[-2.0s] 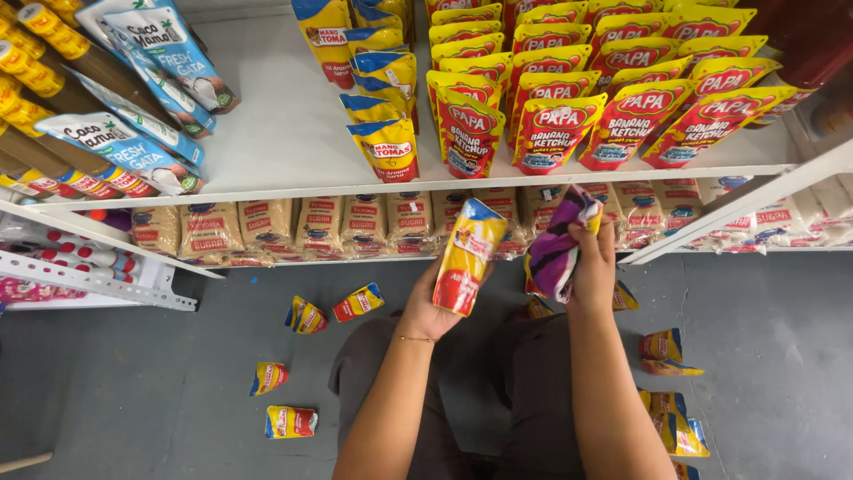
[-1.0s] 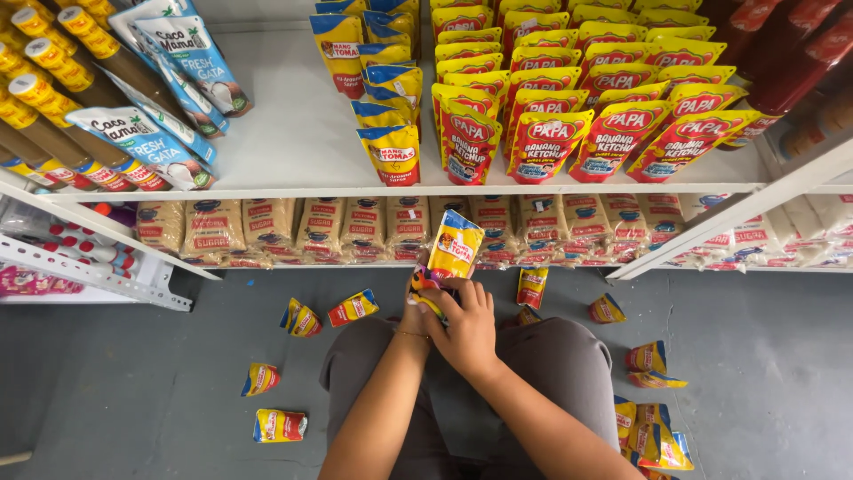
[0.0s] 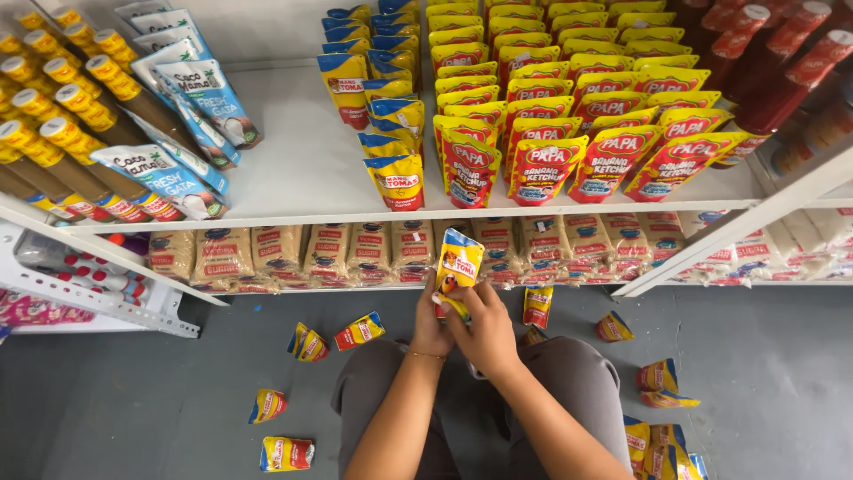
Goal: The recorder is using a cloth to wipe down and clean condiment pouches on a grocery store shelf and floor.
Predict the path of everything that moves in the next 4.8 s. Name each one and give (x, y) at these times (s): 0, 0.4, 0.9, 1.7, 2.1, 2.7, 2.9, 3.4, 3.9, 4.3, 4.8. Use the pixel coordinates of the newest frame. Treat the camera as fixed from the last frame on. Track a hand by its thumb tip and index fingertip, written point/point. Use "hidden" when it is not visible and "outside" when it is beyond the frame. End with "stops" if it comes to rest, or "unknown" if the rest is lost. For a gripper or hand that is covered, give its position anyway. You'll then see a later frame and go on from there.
yellow, red and blue Mang Tomas sauce pouch: (456, 269) (473, 295) (454, 276) (442, 277) (442, 278) (445, 281) (452, 279) (478, 297) (483, 300) (473, 291) (472, 292)
purple, yellow and white cloth: (450, 300) (478, 258) (466, 283) (464, 324) (459, 325) (445, 322) (456, 320) (503, 299) (528, 296) (535, 294) (540, 293)
left hand: (432, 270)/(466, 264) (460, 288)/(481, 278) (428, 272)/(453, 258) (387, 279)/(436, 257) (387, 283)/(437, 262) (398, 280)/(450, 274) (437, 286)/(452, 273) (463, 308)/(483, 291) (463, 315)/(495, 289) (446, 303)/(484, 273) (445, 304)/(479, 271)
right hand: (449, 306)/(455, 291) (465, 255)/(477, 246) (460, 286)/(461, 270) (450, 309)/(453, 297) (446, 318)/(447, 303) (438, 328)/(442, 311) (447, 321)/(450, 304) (490, 281)/(497, 271) (524, 263)/(532, 256) (554, 256)/(545, 252) (559, 255)/(542, 250)

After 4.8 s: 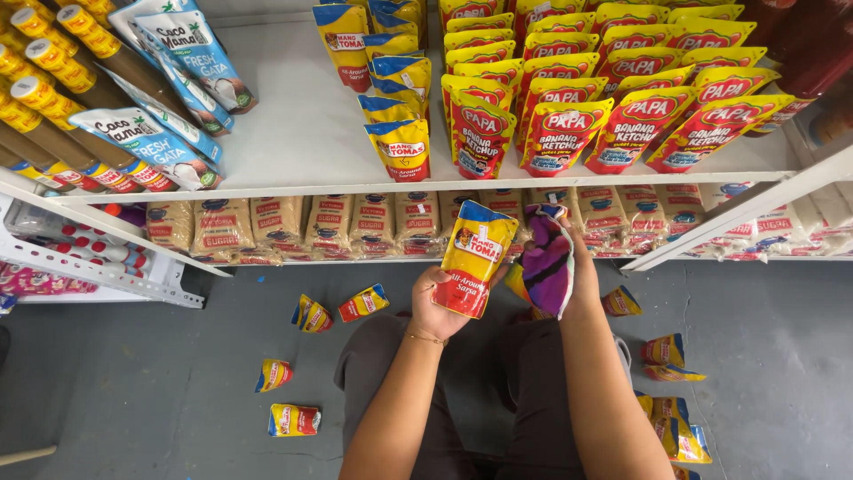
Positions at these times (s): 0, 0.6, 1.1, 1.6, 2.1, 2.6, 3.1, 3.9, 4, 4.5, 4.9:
yellow, red and blue Mang Tomas sauce pouch: (475, 260) (475, 259) (474, 259) (474, 254) (469, 246) (463, 267) (462, 268) (455, 267) stops
purple, yellow and white cloth: (545, 261) (545, 261) (544, 262) (487, 289) (505, 313) (523, 319) (522, 321) stops
left hand: (446, 273)/(482, 238) (447, 271)/(483, 240) (448, 271)/(486, 240) (448, 252)/(467, 223) (405, 229)/(427, 214) (431, 235)/(454, 234) (442, 234)/(449, 228) (432, 233)/(439, 228) stops
right hand: (567, 221)/(549, 216) (570, 225)/(555, 210) (567, 224)/(550, 214) (471, 260)/(487, 233) (483, 274)/(474, 257) (484, 299)/(469, 274) (482, 298)/(470, 272) (478, 294)/(471, 276) stops

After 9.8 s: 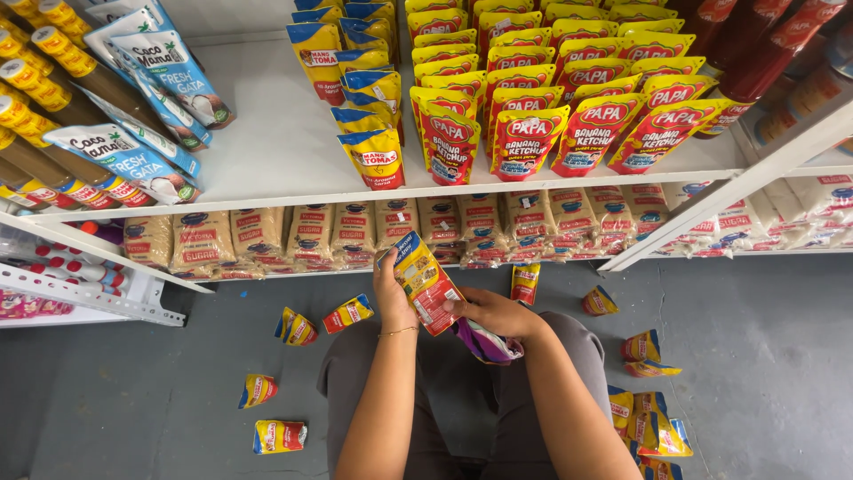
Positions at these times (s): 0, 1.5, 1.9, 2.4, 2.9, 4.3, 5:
yellow, red and blue Mang Tomas sauce pouch: (425, 281) (424, 284) (425, 285) (429, 286) (431, 279) (450, 289) (430, 279)
purple, yellow and white cloth: (486, 341) (487, 345) (487, 345) (496, 344) (494, 343) (474, 276) (446, 289)
left hand: (391, 250)/(396, 248) (397, 247)/(402, 244) (392, 249)/(401, 243) (407, 248)/(404, 246) (371, 250)/(441, 230) (419, 253)/(462, 236) (387, 248)/(432, 225)
right hand: (446, 303)/(435, 297) (446, 312)/(440, 306) (444, 314)/(438, 304) (453, 313)/(446, 301) (459, 304)/(444, 300) (462, 271)/(466, 253) (438, 297)/(435, 277)

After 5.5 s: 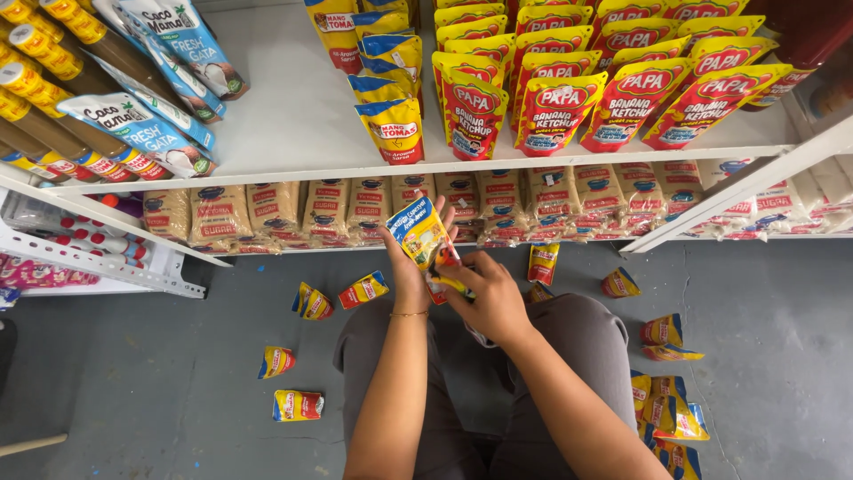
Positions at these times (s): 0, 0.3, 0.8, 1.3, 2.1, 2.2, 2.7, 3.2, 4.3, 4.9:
yellow, red and blue Mang Tomas sauce pouch: (425, 248) (416, 247) (393, 243) (393, 246) (417, 245) (420, 247) (425, 245) (432, 249) (455, 259) (479, 275)
purple, yellow and white cloth: (452, 277) (461, 276) (437, 295) (467, 274) (454, 282) (467, 272) (449, 279) (470, 268) (483, 263) (501, 248)
left hand: (374, 227)/(420, 193) (358, 232)/(411, 194) (332, 246)/(372, 200) (331, 243)/(374, 197) (361, 237)/(412, 196) (364, 235)/(416, 197) (374, 235)/(423, 198) (378, 231)/(431, 197) (431, 229)/(468, 211) (459, 240)/(492, 237)
right hand: (447, 288)/(443, 265) (448, 287)/(444, 266) (434, 306)/(426, 286) (458, 278)/(455, 258) (445, 295)/(439, 275) (457, 278)/(455, 258) (442, 293)/(440, 273) (460, 272)/(461, 250) (472, 257)/(476, 240) (493, 237)/(499, 226)

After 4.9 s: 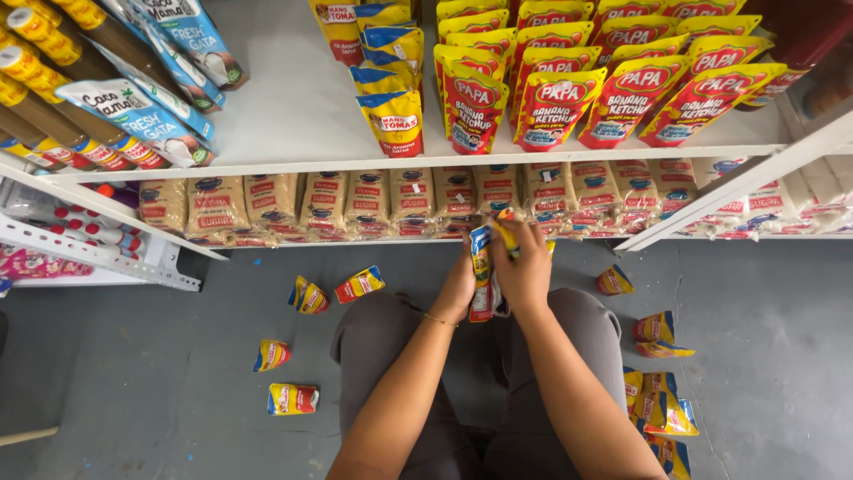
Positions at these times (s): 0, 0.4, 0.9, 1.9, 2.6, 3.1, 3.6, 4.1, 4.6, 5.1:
yellow, red and blue Mang Tomas sauce pouch: (482, 272) (471, 255) (468, 262) (465, 260) (454, 254) (465, 267) (446, 257) (458, 262) (426, 249) (419, 249)
purple, yellow and white cloth: (505, 245) (474, 259) (476, 255) (480, 258) (468, 281) (486, 267) (484, 287) (496, 275) (486, 288) (479, 290)
left hand: (463, 237)/(496, 235) (458, 235)/(487, 231) (450, 235)/(480, 237) (439, 221)/(488, 225) (420, 216)/(474, 212) (438, 223)/(481, 231) (406, 214)/(467, 210) (424, 214)/(480, 220) (377, 223)/(430, 202) (370, 231)/(417, 211)
right hand: (498, 234)/(504, 223) (462, 252)/(465, 240) (473, 245)/(477, 229) (473, 253)/(476, 233) (454, 279)/(450, 262) (476, 259)/(479, 240) (465, 283)/(459, 263) (484, 254)/(489, 236) (465, 274)/(465, 255) (454, 289)/(457, 254)

